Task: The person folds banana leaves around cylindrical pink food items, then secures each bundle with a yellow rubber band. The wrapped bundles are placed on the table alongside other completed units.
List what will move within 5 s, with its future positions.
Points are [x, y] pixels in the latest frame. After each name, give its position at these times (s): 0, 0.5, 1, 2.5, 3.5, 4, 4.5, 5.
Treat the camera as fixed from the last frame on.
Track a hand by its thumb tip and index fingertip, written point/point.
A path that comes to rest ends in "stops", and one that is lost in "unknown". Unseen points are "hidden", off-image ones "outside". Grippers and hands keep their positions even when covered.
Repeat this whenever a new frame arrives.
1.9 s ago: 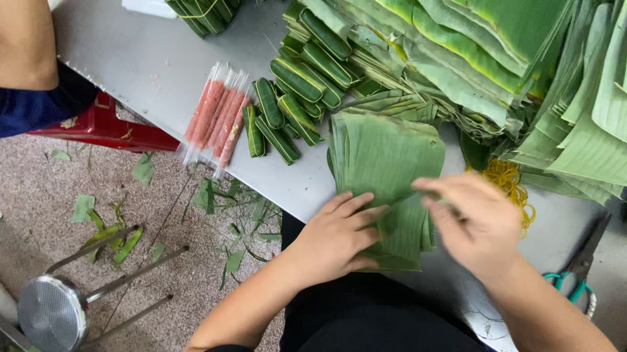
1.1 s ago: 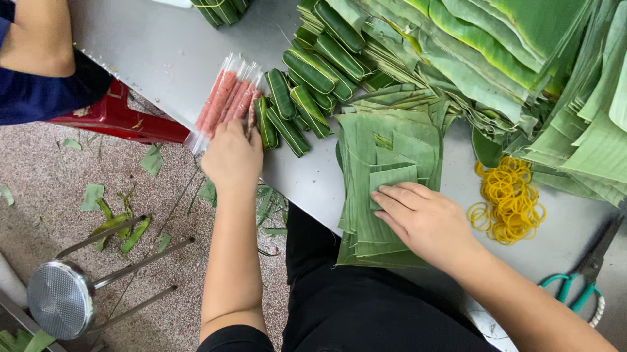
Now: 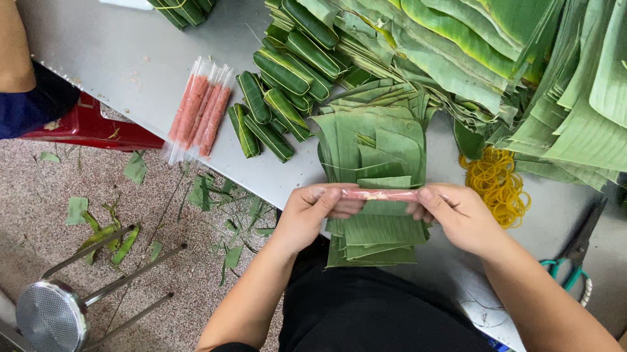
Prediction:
pink sausage in plastic sleeve: [377, 195] [385, 191] [385, 183] hidden hidden hidden hidden hidden
banana leaf wrapper: [374, 161] [374, 161] [375, 165] [382, 190] [378, 158] [373, 174] [366, 204] [386, 223]
small banana leaf piece: [382, 217] [382, 217] [384, 204] hidden hidden hidden hidden hidden
left hand: [336, 189]/[355, 190] [362, 199]/[354, 202] [377, 193]/[375, 176] [380, 199]/[382, 184] [369, 172]/[366, 152] [368, 183]/[354, 151] [371, 215]/[365, 198] [377, 275]/[375, 173]
right hand: [423, 194]/[410, 210] [405, 193]/[421, 200] [393, 190]/[392, 176] [396, 211]/[392, 193] [393, 172]/[390, 152] [398, 177]/[396, 138] [385, 245]/[375, 206] [397, 262]/[386, 211]

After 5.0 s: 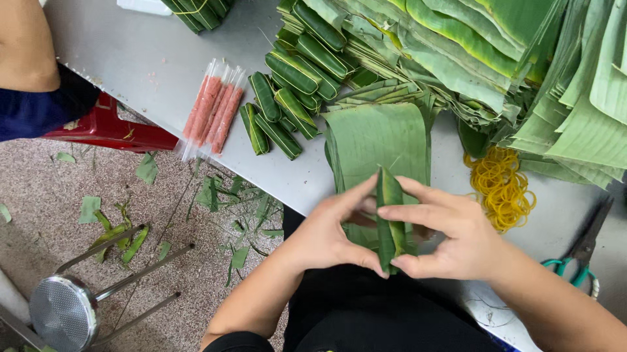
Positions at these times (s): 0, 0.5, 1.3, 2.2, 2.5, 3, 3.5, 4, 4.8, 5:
banana leaf wrapper: [390, 221] [398, 247] [401, 227] [409, 236] [388, 224] [372, 202] [364, 206] [368, 211] [399, 223] [336, 120]
yellow rubber band: hidden hidden hidden hidden [409, 191] [362, 210] [366, 217] [400, 215] [394, 214] [339, 120]
left hand: [380, 272]/[379, 173] [385, 256]/[400, 213] [384, 259]/[409, 203] [408, 279]/[402, 190] [373, 267]/[399, 183] [371, 245]/[368, 164] [390, 237]/[340, 179] [389, 245]/[347, 172] [383, 266]/[413, 176] [346, 166]/[318, 80]
right hand: [399, 259]/[390, 209] [391, 254]/[383, 232] [409, 207]/[395, 207] [484, 179]/[491, 168] [413, 211]/[415, 203] [384, 250]/[391, 247] [419, 218]/[399, 206] [395, 233]/[371, 203] [427, 187]/[415, 186] [487, 87]/[497, 63]

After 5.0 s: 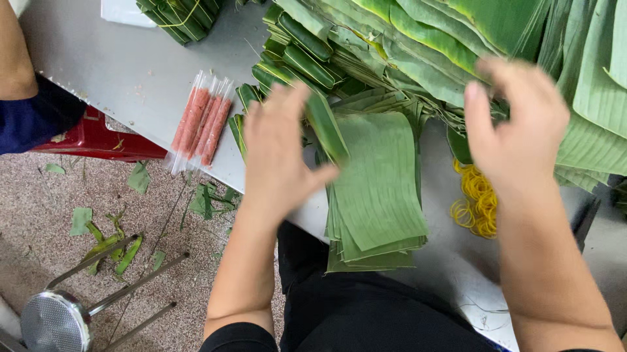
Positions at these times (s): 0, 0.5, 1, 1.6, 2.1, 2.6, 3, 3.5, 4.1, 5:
bunch of banana leaf sheets: [490, 23] [438, 15] [346, 61] [345, 104] [358, 109] [349, 116] [359, 103] [355, 114] [359, 113] [363, 123]
left hand: [338, 172]/[306, 89] [313, 115]/[312, 69] [333, 116]/[317, 93] [265, 177]/[274, 152] [308, 179]/[300, 148] [286, 147]/[280, 133] [309, 177]/[281, 150] [284, 190]/[286, 155] [307, 161]/[304, 144] [267, 148]/[263, 135]
right hand: [474, 91]/[483, 68] [496, 18]/[495, 7] [418, 143]/[399, 150] [436, 88]/[403, 75] [388, 140]/[383, 108] [397, 155]/[376, 124] [468, 112]/[406, 80] [400, 139]/[393, 103] [393, 160]/[384, 124] [364, 193]/[356, 184]

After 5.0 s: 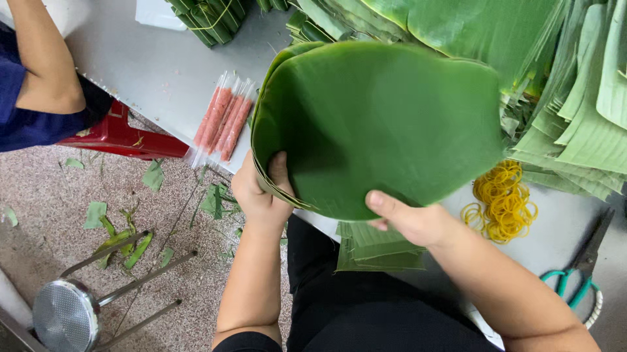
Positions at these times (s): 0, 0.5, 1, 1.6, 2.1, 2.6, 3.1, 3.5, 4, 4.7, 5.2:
bunch of banana leaf sheets: [377, 127] [390, 119] [506, 113] [374, 149] [351, 146] [232, 123] [330, 146] [365, 156] [126, 182] [350, 206] [309, 176]
left hand: [281, 150]/[277, 137] [292, 149]/[293, 138] [118, 127]/[135, 125] [329, 168]/[325, 148] [313, 151]/[311, 134] [210, 141]/[229, 111] [334, 150]/[332, 127] [364, 200]/[348, 174] [147, 211]/[122, 187] [330, 205]/[317, 178] [307, 169]/[323, 172]
right hand: [375, 196]/[366, 187] [385, 184]/[378, 169] [459, 180]/[447, 181] [349, 219]/[347, 196] [394, 190]/[384, 176] [453, 201]/[422, 176] outside [368, 234]/[359, 217] [472, 150]/[454, 193] [359, 223]/[357, 181] [396, 242]/[387, 228]

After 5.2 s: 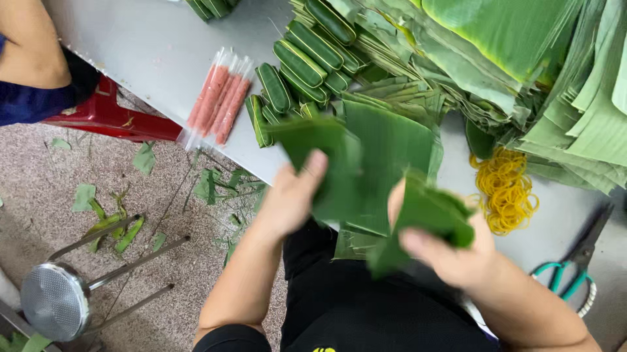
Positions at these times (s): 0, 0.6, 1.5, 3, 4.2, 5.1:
pink sausage in plastic sleeve: [232, 111] [232, 111] [232, 111] [232, 111] [252, 107] [384, 202]
bunch of banana leaf sheets: [318, 166] [233, 147] [335, 158] [429, 199] [398, 178] [395, 171]
torn banana leaf wrapper: [392, 161] [392, 169] [395, 167] [433, 138] stops
left hand: [316, 160]/[330, 163] [251, 168]/[264, 155] [338, 170]/[340, 159] [408, 242]/[405, 194] [254, 121]/[241, 110] [359, 195]/[370, 192]
right hand: [408, 237]/[399, 223] [379, 242]/[383, 201] [405, 211]/[423, 170] [441, 200]/[436, 185] [387, 224]/[383, 208] [418, 214]/[413, 221]

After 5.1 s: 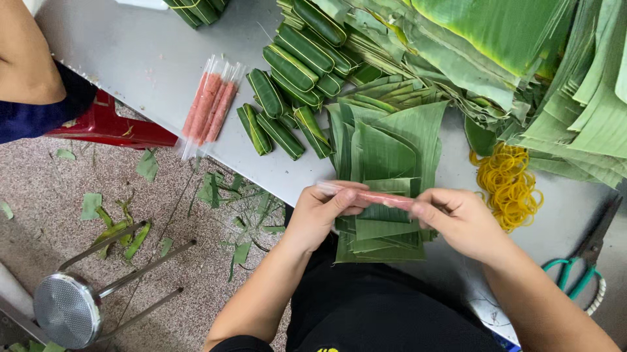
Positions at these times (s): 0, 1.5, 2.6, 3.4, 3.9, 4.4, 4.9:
bunch of banana leaf sheets: [387, 166] [385, 179] [391, 202] [392, 180] [388, 155] [386, 126] [392, 199]
torn banana leaf wrapper: [413, 132] [413, 132] [413, 132] [408, 146] [401, 133] [394, 125] [407, 197]
left hand: [353, 193]/[364, 190] [377, 196]/[377, 175] [376, 234]/[378, 217] [384, 190]/[380, 175] [380, 168]/[377, 150] [380, 143]/[383, 109] [393, 210]/[398, 170]
right hand: [415, 208]/[411, 216] [392, 196]/[394, 177] [401, 235]/[397, 193] [395, 192]/[397, 173] [396, 168]/[398, 145] [394, 144]/[399, 111] [408, 186]/[387, 148]

